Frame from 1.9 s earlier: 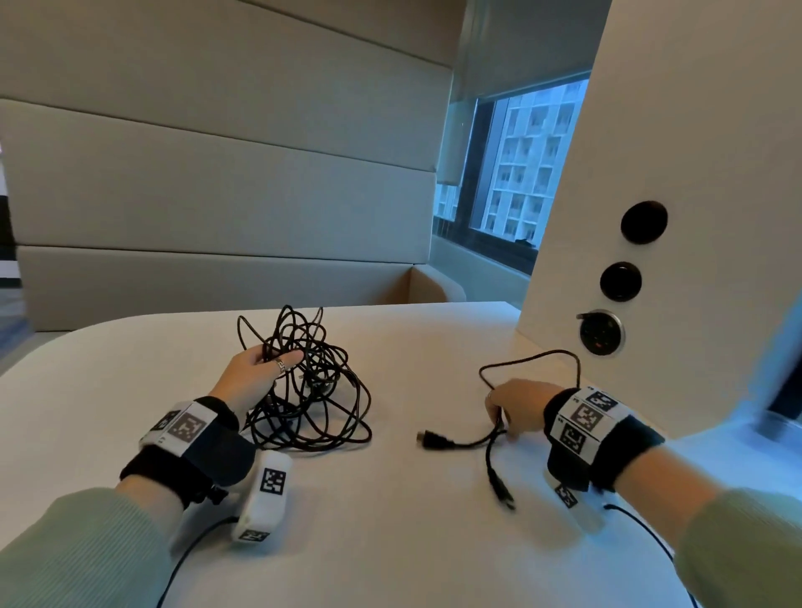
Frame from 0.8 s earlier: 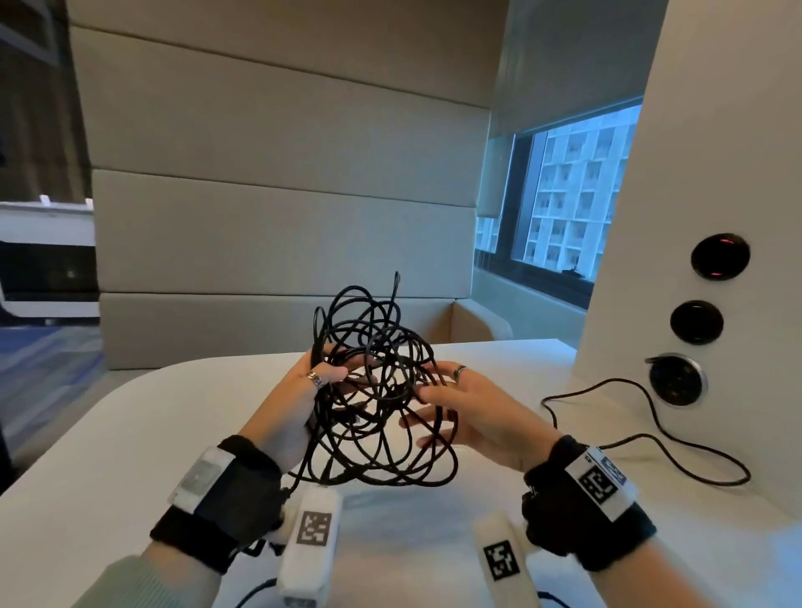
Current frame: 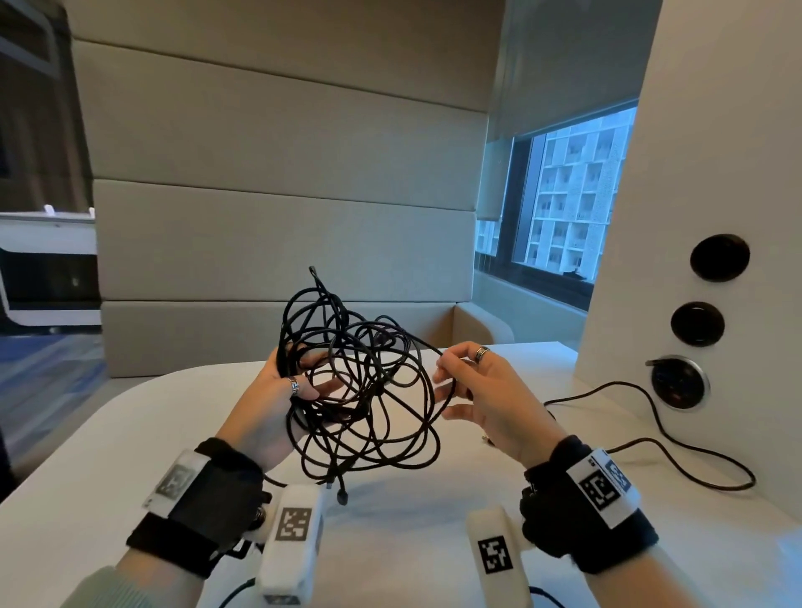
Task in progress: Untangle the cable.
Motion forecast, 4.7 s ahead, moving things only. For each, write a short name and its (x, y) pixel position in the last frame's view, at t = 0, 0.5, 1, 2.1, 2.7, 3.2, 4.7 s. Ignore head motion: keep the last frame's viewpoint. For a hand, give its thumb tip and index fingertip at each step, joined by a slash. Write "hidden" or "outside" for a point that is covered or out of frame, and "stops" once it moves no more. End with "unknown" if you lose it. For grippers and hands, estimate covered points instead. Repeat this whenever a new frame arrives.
tangled bundle of black cables: (360, 389) (366, 395) (374, 398) (364, 404) (396, 428) (391, 449) (373, 469)
left hand: (313, 399)/(321, 353) (322, 403)/(325, 356) (332, 409)/(339, 370) (335, 386)/(333, 364) (336, 358)/(371, 358) (358, 377)/(369, 372) (378, 362)/(381, 345)
right hand: (440, 355)/(436, 364) (417, 356)/(415, 350) (427, 344)/(414, 366) (429, 388)/(415, 391) (439, 352)/(426, 348) (406, 376)/(396, 374) (378, 380)/(383, 405)

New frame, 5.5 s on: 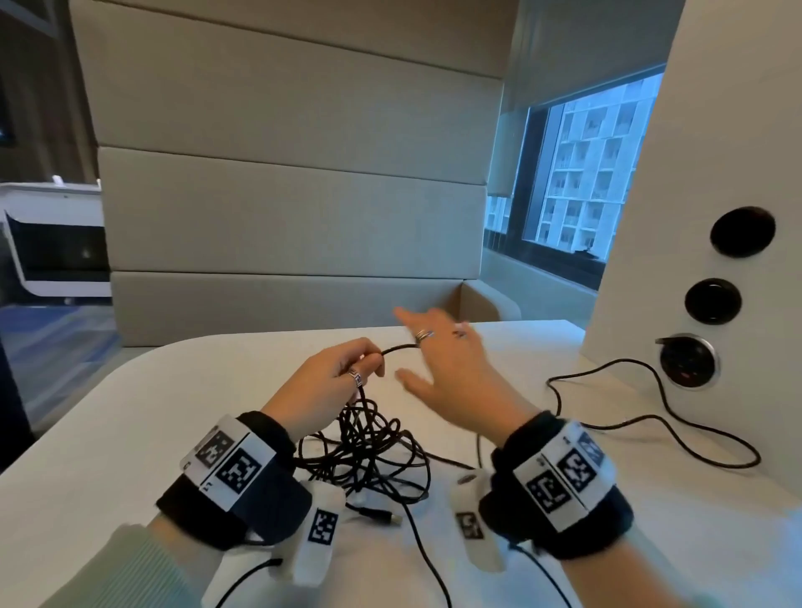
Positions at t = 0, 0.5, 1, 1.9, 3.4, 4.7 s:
tangled bundle of black cables: (366, 449) (361, 443) (359, 444) (356, 446) (376, 447) (349, 444)
black USB cable: (407, 347) (592, 322) (483, 401) (412, 383) (526, 358) (621, 435)
left hand: (377, 353)/(384, 374) (345, 404)/(341, 414) (367, 420)/(357, 398) (311, 437)/(340, 442) (411, 336)/(425, 337) (311, 412)/(341, 381)
right hand: (397, 366)/(396, 326) (648, 242)/(620, 269) (479, 357)/(483, 341) (398, 370)/(419, 385) (496, 309)/(501, 333) (371, 502)/(356, 459)

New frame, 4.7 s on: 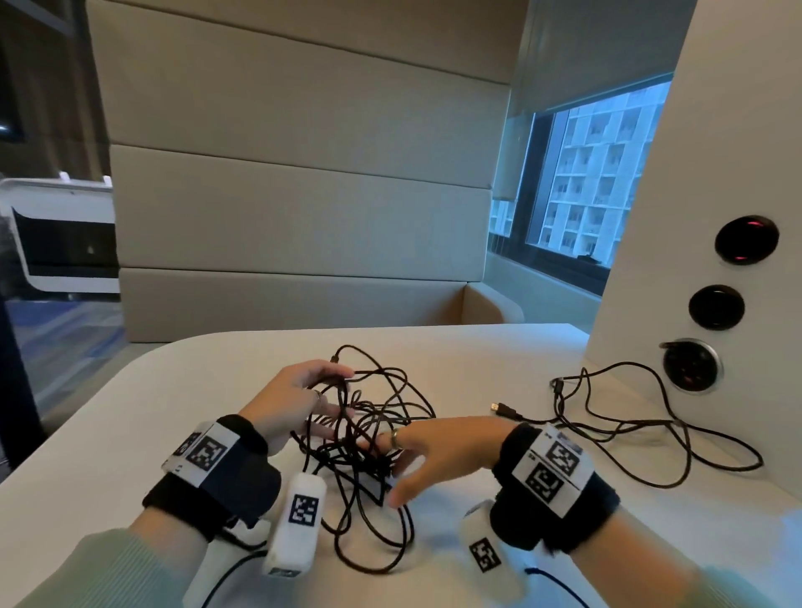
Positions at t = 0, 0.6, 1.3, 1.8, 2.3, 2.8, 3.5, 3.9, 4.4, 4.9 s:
tangled bundle of black cables: (363, 439) (383, 448) (408, 464) (352, 445) (354, 451) (364, 465) (380, 426) (372, 402) (375, 387) (372, 392)
left hand: (325, 408)/(354, 378) (345, 391)/(364, 351) (417, 437)/(430, 410) (349, 404)/(347, 409) (342, 379)/(349, 391) (370, 460)/(380, 447) (367, 395)/(374, 394) (353, 377)/(358, 367) (348, 365)/(342, 364) (360, 364)/(352, 366)
right hand: (385, 495)/(369, 454) (432, 359)/(433, 364) (470, 305)/(469, 317) (732, 279)/(723, 278) (410, 416)/(410, 403) (396, 374)/(415, 398) (492, 295)/(509, 319) (369, 462)/(385, 456) (390, 375)/(391, 388) (420, 347)/(434, 343)

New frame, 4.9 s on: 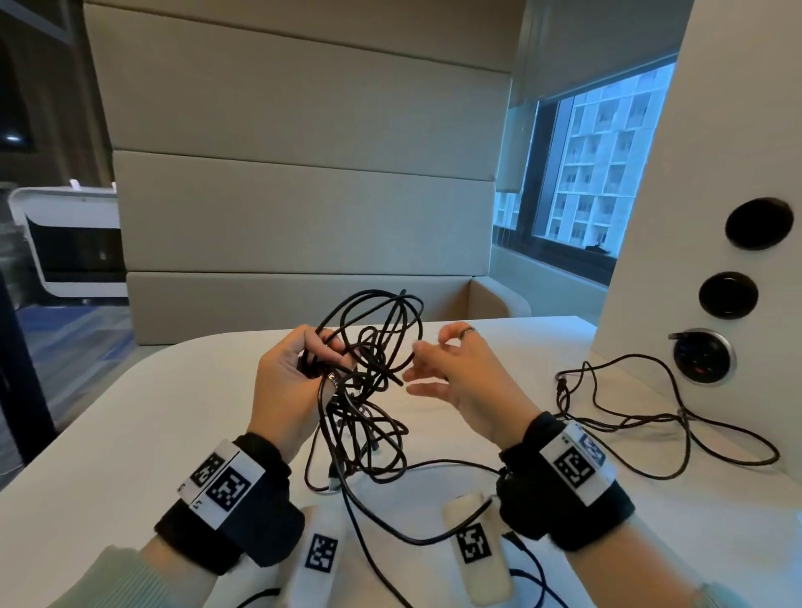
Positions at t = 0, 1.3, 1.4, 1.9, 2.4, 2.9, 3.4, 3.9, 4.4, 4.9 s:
tangled bundle of black cables: (363, 391) (387, 428) (383, 441) (385, 447) (382, 443) (435, 433) (425, 399) (424, 413) (423, 410) (405, 410)
left hand: (353, 363)/(342, 365) (441, 369)/(443, 364) (423, 384)/(425, 387) (420, 395)/(418, 380) (406, 378)/(409, 386) (431, 379)/(420, 382) (404, 362)/(401, 381) (426, 386)/(417, 381) (412, 405)/(413, 402) (397, 376)/(398, 375)
right hand: (415, 344)/(428, 340) (463, 300)/(465, 309) (510, 277)/(512, 288) (709, 241)/(697, 245) (398, 415)/(415, 417) (461, 282)/(460, 325) (558, 250)/(536, 285) (515, 258)/(498, 288) (499, 282)/(486, 317) (426, 398)/(462, 372)

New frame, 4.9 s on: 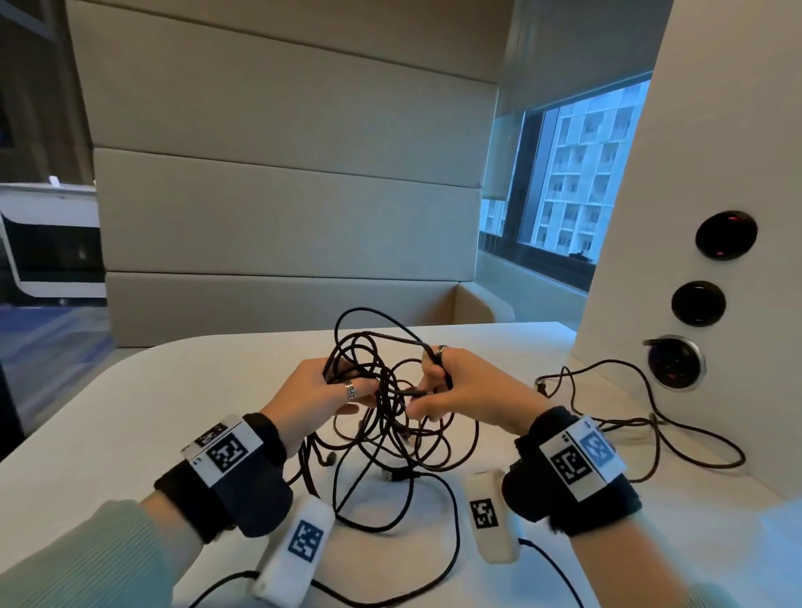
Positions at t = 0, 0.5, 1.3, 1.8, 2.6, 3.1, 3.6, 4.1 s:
tangled bundle of black cables: (382, 414) (370, 409) (371, 411) (365, 445) (318, 451) (352, 448) (335, 456) (337, 459)
thin black cable: hidden hidden hidden (461, 382) (562, 326) (422, 438) (510, 333) (577, 376)
left hand: (376, 380)/(376, 379) (364, 389)/(377, 379) (338, 376)/(350, 369) (377, 391)/(383, 366) (322, 386)/(328, 383) (364, 374)/(372, 377) (338, 390)/(342, 387) (329, 390)/(340, 382)
right hand: (403, 402)/(439, 377) (393, 380)/(409, 385) (401, 395)/(424, 388) (442, 312)/(469, 350) (600, 278)/(596, 281) (366, 388)/(355, 369) (550, 277)/(540, 299) (586, 348)/(587, 352)

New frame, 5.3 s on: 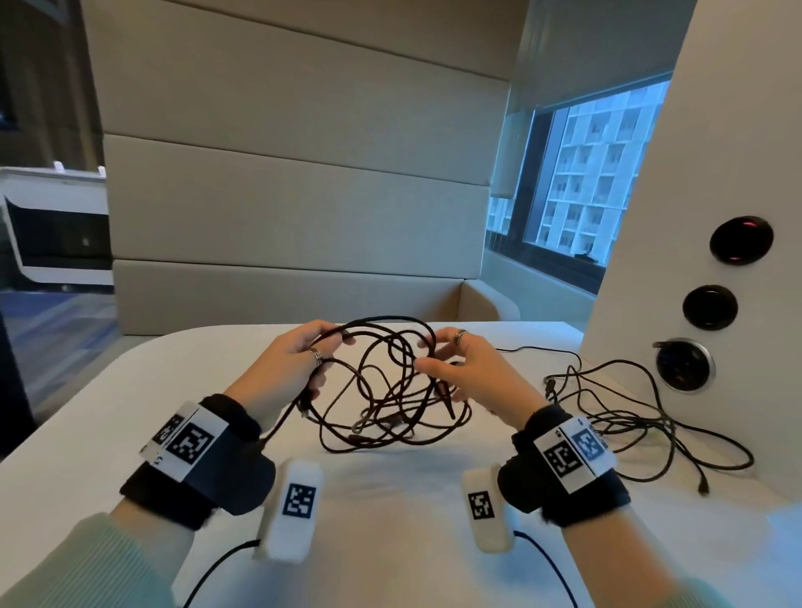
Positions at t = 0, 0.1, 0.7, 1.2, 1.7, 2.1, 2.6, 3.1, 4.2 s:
tangled bundle of black cables: (386, 389) (382, 395) (375, 401) (383, 420) (382, 397) (376, 395) (371, 404) (378, 377) (370, 401)
left hand: (336, 335)/(353, 342) (332, 332)/(353, 337) (360, 334)/(390, 333) (390, 378)/(400, 331) (328, 418)/(360, 359) (319, 353)/(330, 363) (323, 316)/(355, 325) (272, 310)/(299, 327) (351, 353)/(350, 358)
right hand: (414, 356)/(415, 344) (420, 367)/(424, 361) (356, 366)/(359, 344) (373, 358)/(362, 367) (464, 297)/(435, 301) (458, 304)/(434, 309) (424, 341)/(425, 342) (432, 332)/(430, 346) (435, 296)/(419, 305)

